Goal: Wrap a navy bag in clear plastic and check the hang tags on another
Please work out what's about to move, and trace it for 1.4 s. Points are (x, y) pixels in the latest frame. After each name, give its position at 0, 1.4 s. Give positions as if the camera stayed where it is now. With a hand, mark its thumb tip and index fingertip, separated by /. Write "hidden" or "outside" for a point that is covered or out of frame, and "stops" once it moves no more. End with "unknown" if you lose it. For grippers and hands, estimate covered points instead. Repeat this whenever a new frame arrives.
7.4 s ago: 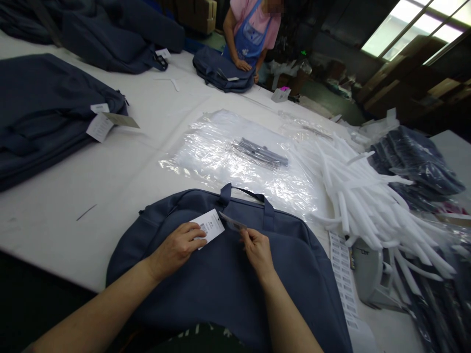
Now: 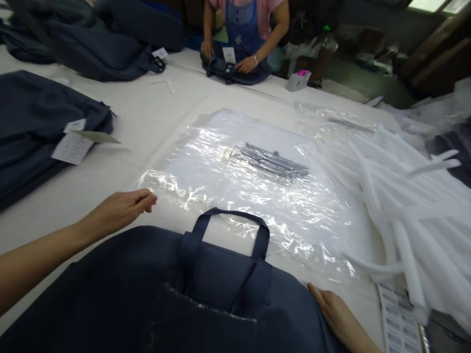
navy bag with handles: (188, 309) (207, 315)
left hand: (164, 205)/(158, 213) (242, 256)/(239, 237)
right hand: (305, 283)/(309, 311) outside

